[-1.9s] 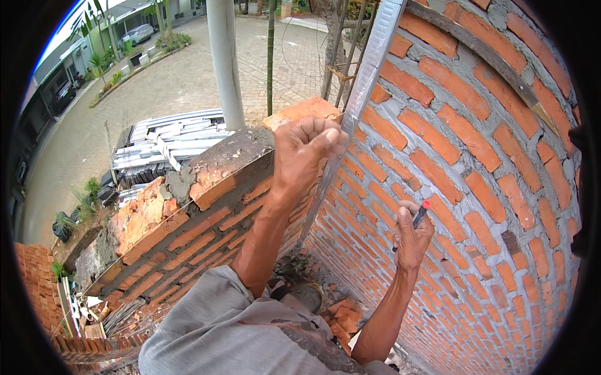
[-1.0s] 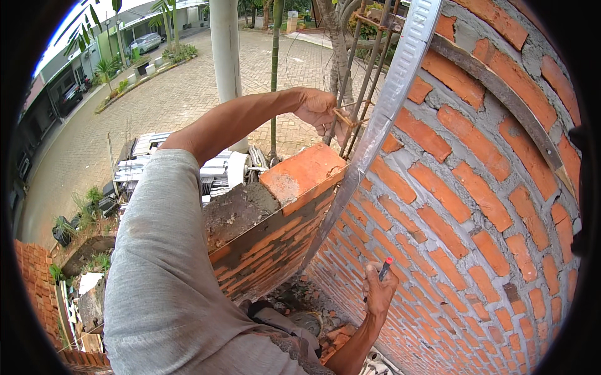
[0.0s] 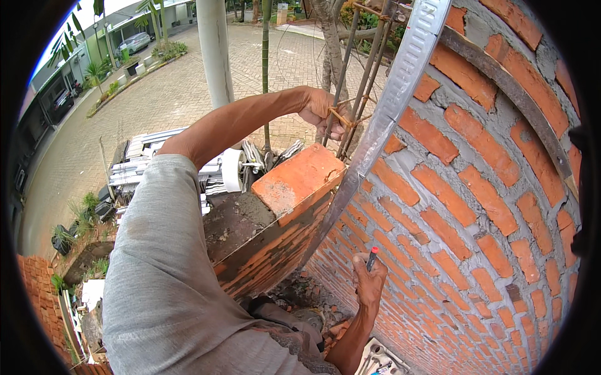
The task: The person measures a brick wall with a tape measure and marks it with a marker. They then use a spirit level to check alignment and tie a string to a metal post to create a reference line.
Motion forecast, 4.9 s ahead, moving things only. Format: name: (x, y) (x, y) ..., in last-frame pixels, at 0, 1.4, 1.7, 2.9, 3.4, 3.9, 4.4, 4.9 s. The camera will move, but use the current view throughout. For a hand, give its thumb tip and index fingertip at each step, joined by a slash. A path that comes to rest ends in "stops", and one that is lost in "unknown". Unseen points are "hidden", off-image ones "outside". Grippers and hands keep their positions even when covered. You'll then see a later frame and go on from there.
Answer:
black marker with red end: (370, 262) (406, 152) (416, 141) (481, 76) (481, 71) (488, 76) (487, 72) (486, 70)
thin pale string: hidden (254, 216) (231, 214) (228, 26) (283, 21) (292, 35) (300, 22) (302, 16)
left hand: (344, 130)/(343, 135) (290, 259)/(296, 231) (275, 202)/(272, 193) (334, 10)/(331, 19) (377, 27)/(371, 22) (384, 36)/(379, 28) (401, 77)/(387, 62) (392, 23)/(391, 25)
right hand: (356, 258)/(355, 260) (382, 147)/(379, 148) (394, 135)/(389, 147) (461, 70)/(442, 84) (468, 67)/(455, 84) (474, 68)/(461, 90) (473, 69)/(467, 92) (474, 70)/(472, 87)

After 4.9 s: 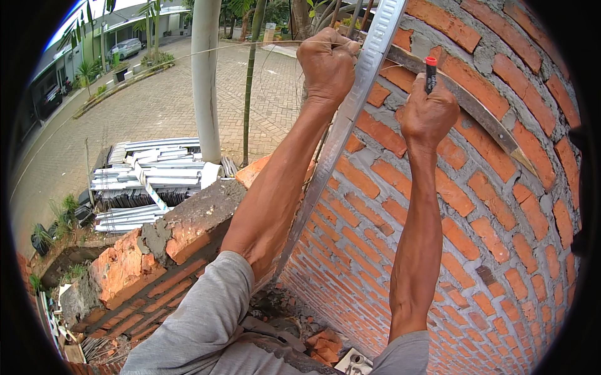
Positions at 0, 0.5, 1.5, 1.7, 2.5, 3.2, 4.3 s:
black marker with red end: (430, 77) (435, 80) (434, 44) (409, 15) outside (448, 106) (430, 355)
thin pale string: (286, 41) (290, 39) (280, 49) (278, 50) (271, 60) (297, 50) (297, 50)
left hand: (354, 46)/(353, 48) (354, 41)/(356, 44) (350, 48)/(348, 43) (330, 27)/(331, 22) (343, 15)/(341, 12) (333, 2)/(335, 4) (330, 1)/(330, 1)
right hand: (419, 78)/(418, 91) (425, 78)/(421, 99) (411, 54)/(413, 67) (394, 35)/(404, 53) (352, 13)/(357, 28) (406, 97)/(409, 119) (427, 346)/(417, 354)

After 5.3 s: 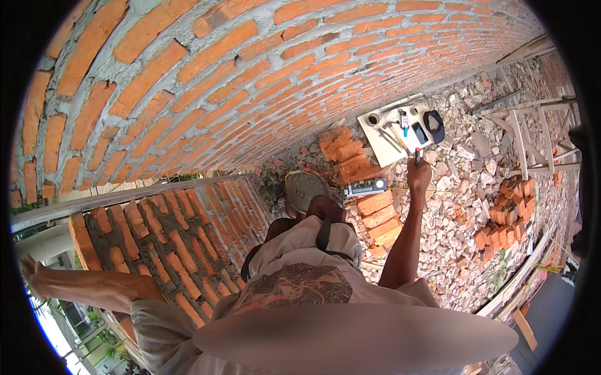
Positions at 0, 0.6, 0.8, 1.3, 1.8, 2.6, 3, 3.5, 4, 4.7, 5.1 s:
black marker with red end: (418, 157) hidden hidden hidden hidden hidden hidden hidden hidden outside outside
tape measure with yellow blade: (378, 185) (374, 188) (375, 185) (385, 281) (330, 318) (342, 349) (368, 373) outside outside outside outside
right hand: (410, 159)/(411, 167) (363, 181)/(376, 196) (367, 177)/(375, 194) (376, 277)/(387, 288) (331, 315)/(329, 319) (349, 351)/(339, 357) (373, 374)/outside outside outside outside outside

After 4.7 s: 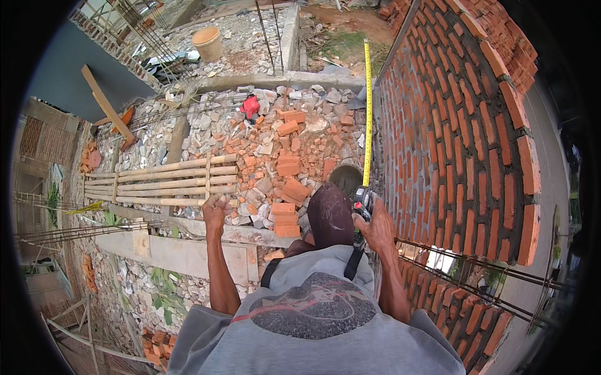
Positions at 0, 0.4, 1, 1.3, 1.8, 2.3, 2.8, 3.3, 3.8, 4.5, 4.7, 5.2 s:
black marker with red end: (358, 210) (330, 143) (356, 57) (370, 41) (403, 17) (410, 14) (414, 9) (415, 7) outside outside outside (427, 2)
tape measure with yellow blade: (363, 202) (331, 132) (361, 34) (376, 12) outside outside outside outside outside stops
left hand: (225, 197)/(227, 197) (280, 75)/(283, 76) outside outside outside outside outside outside outside outside outside outside
right hand: (356, 218)/(371, 199) (328, 148)/(342, 127) (354, 59)/(369, 50) (366, 44)/(383, 35) (399, 20)/(415, 15) (407, 15)/(421, 12) (410, 9)/(417, 8) (412, 6)/(416, 7) outside outside outside (424, 1)/(427, 1)

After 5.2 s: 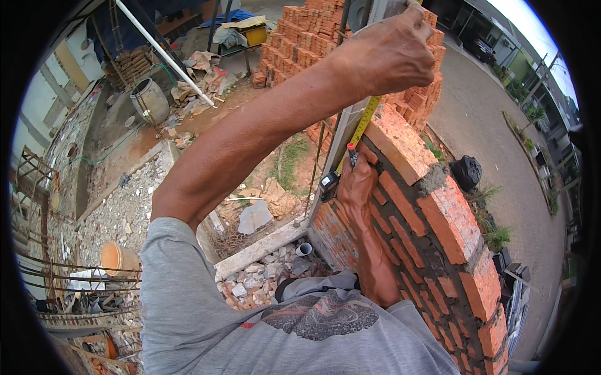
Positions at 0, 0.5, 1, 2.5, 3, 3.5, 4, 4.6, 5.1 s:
black marker with red end: (353, 156) (359, 165) (356, 173) (461, 141) (446, 259) (458, 269) (420, 215) (439, 178) (426, 129)
tape measure with yellow blade: (330, 185) (327, 185) (328, 186) (339, 183) (347, 182) (349, 181) (343, 184) (331, 187) (321, 222)
left hand: (405, 64)/(387, 66) (401, 55)/(386, 58) (408, 61)/(391, 60) (394, 61)/(387, 56) (387, 60)/(384, 54) (388, 60)/(383, 53) (390, 63)/(385, 54) (407, 62)/(394, 59) (328, 139)/(328, 121)
right hand: (348, 158)/(352, 149) (354, 164)/(352, 170) (349, 176)/(349, 170) (489, 153)/(471, 124) (480, 250)/(405, 274) (486, 275)/(412, 305) (469, 189)/(433, 177) (456, 179)/(431, 166) (451, 131)/(422, 110)

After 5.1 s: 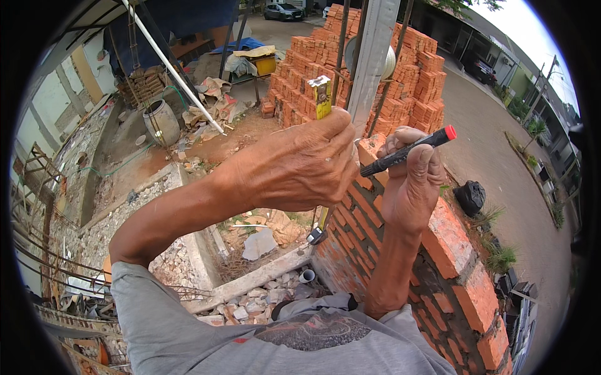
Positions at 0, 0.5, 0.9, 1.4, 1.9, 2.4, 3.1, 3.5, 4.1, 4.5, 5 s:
black marker with red end: (406, 152) (350, 179) (367, 207) (304, 208) (282, 214) (281, 216) (296, 195) (313, 213) (369, 184) (350, 189) (347, 198)
tape measure with yellow blade: (316, 235) (286, 282) (279, 290) (219, 274) (245, 267) (271, 275) (247, 252) (302, 250) (326, 220) (329, 209) (328, 208)
left hand: (324, 164)/(323, 149) (304, 202)/(284, 181) (282, 228)/(274, 211) (263, 230)/(246, 209) (246, 218)/(241, 210) (250, 222)/(247, 216) (248, 180)/(254, 159) (283, 172)/(278, 168) (394, 124)/(393, 125) (403, 81)/(392, 72) (402, 80)/(392, 74)
right hand: (427, 152)/(403, 136) (346, 188)/(342, 167) (409, 221)/(406, 194) (300, 223)/(293, 193) (294, 229)/(275, 199) (299, 227)/(282, 199) (281, 217)/(280, 204) (298, 219)/(304, 222) (353, 185)/(355, 188) (343, 196)/(348, 191) (345, 204)/(347, 200)

